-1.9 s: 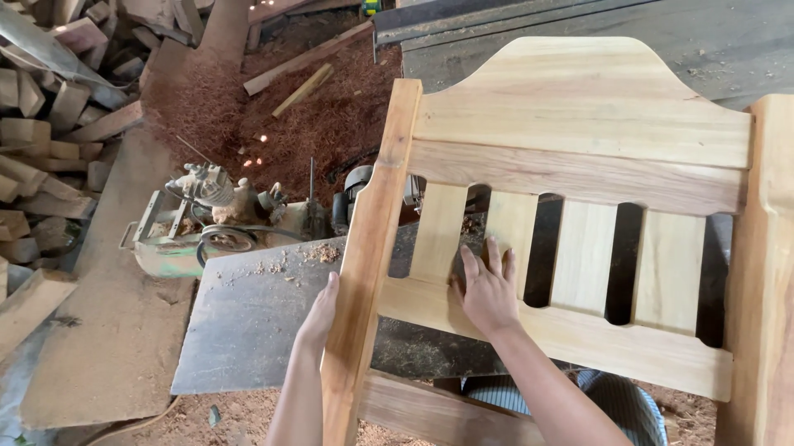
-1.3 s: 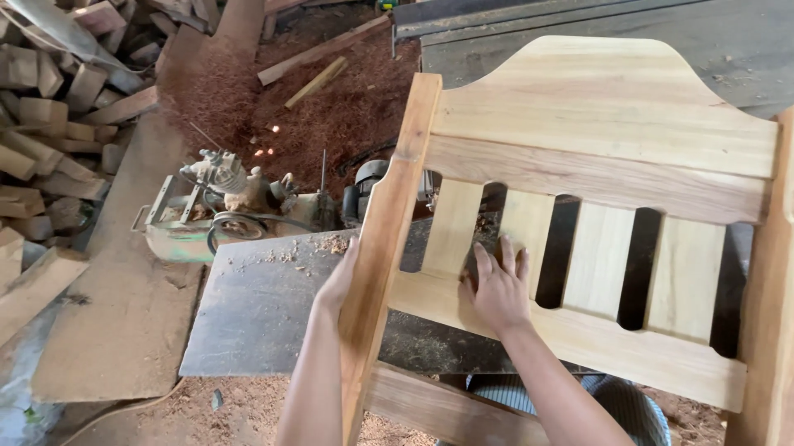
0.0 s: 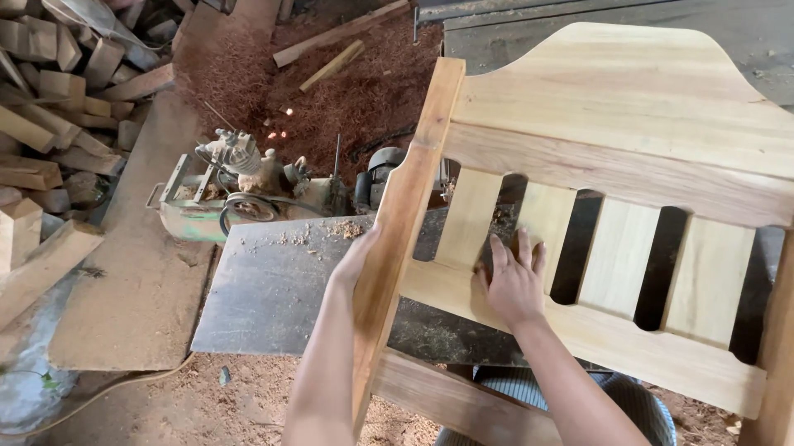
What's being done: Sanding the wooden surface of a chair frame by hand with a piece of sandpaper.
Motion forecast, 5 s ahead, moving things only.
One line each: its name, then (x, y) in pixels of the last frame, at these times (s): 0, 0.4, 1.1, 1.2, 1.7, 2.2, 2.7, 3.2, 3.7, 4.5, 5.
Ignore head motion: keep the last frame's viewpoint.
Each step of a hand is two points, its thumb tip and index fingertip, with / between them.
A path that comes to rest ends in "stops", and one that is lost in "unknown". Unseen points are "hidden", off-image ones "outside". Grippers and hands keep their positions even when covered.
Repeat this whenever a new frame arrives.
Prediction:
left hand: (377, 230)/(371, 237) (354, 283)/(357, 283) (370, 259)/(367, 263) (358, 286)/(359, 289) (388, 214)/(372, 222) (349, 304)/(349, 303) (384, 222)/(374, 225) (361, 284)/(356, 285) (374, 246)/(366, 250) (380, 216)/(368, 221) (367, 258)/(360, 259)

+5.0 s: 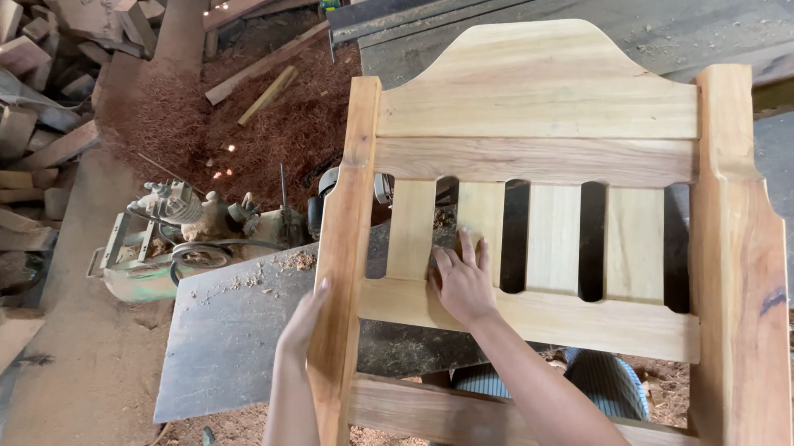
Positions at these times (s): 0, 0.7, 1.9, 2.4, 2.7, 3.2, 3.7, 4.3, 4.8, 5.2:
wooden chair frame: (527, 233) (524, 240) (528, 237) (523, 243) (518, 236) (537, 252) (537, 252) (530, 253) stops
dark piece of sandpaper: (435, 265) (443, 272) hidden hidden hidden (573, 389) (277, 350) (311, 297) (306, 332) hidden
left hand: (325, 280)/(323, 281) (311, 343)/(309, 337) (316, 331)/(316, 329) (323, 304)/(330, 303) (320, 304)/(328, 307) (434, 385)/(393, 331) (296, 346)/(297, 328) (328, 290)/(331, 294) (306, 329)/(316, 344) (312, 335)/(318, 344)

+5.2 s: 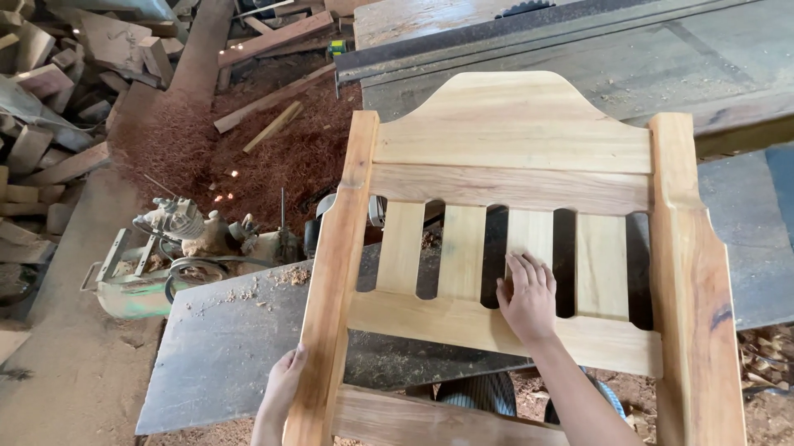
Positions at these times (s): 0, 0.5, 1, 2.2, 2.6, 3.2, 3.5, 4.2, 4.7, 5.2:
left hand: (301, 343)/(306, 353) (325, 284)/(321, 290) (323, 296)/(316, 303) (304, 335)/(309, 335) (327, 272)/(317, 279) (313, 311)/(315, 315) (318, 284)/(318, 289) (324, 280)/(324, 287) (313, 322)/(312, 328) (321, 301)/(321, 310)

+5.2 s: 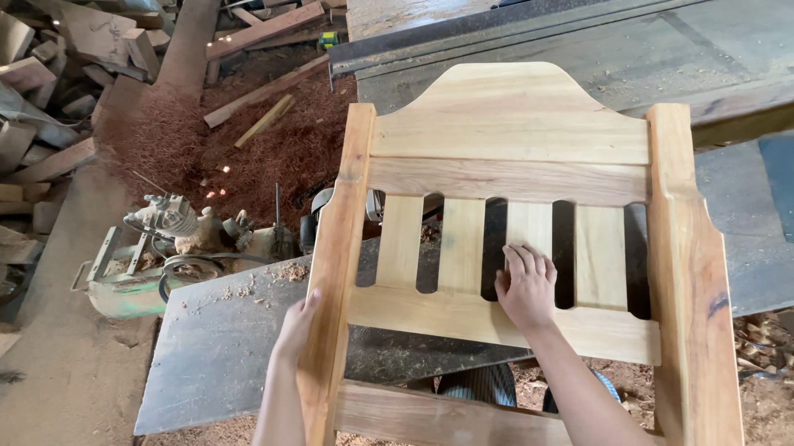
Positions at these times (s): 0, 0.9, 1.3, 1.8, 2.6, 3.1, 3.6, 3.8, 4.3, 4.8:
dark piece of sandpaper: hidden (288, 339) (291, 316) (291, 341) (295, 324) (298, 313) (295, 319) (294, 323) (292, 335) (292, 332)
left hand: (318, 293)/(318, 302) (297, 335)/(303, 329) (300, 314)/(304, 307) (304, 338)/(310, 333) (297, 302)/(317, 310) (299, 311)/(308, 311) (297, 315)/(308, 315) (310, 295)/(317, 293) (294, 335)/(306, 331) (295, 334)/(305, 329)

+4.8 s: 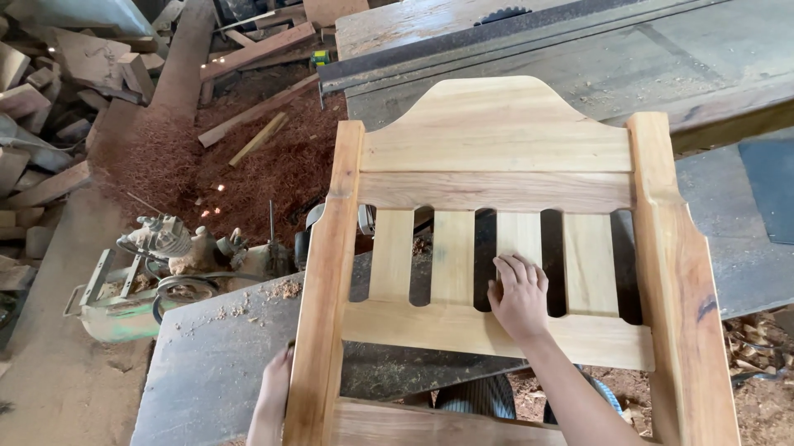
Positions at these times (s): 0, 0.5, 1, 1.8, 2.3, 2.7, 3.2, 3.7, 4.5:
left hand: (294, 349)/(303, 344) (308, 301)/(313, 295) (303, 305)/(311, 299) (308, 303)/(313, 297) (298, 334)/(308, 327) (298, 343)/(306, 340) (308, 296)/(315, 288) (300, 327)/(310, 321) (306, 294)/(312, 286)

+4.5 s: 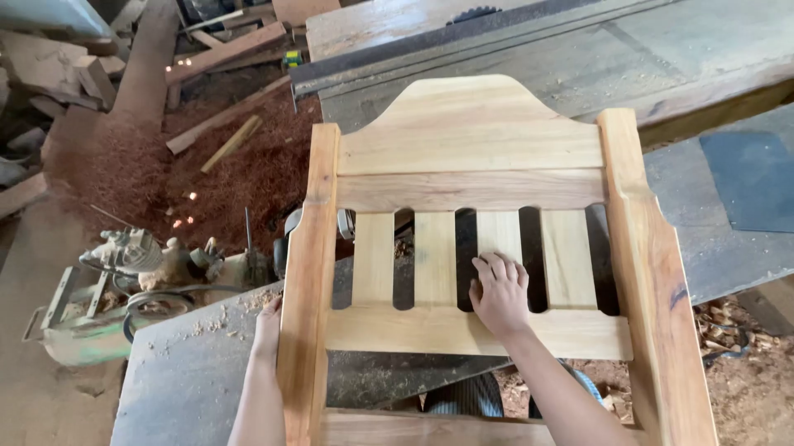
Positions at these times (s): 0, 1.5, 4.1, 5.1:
left hand: (288, 305)/(295, 296) (287, 308)/(295, 303) (313, 369)/(289, 361) (291, 375)/(299, 365)

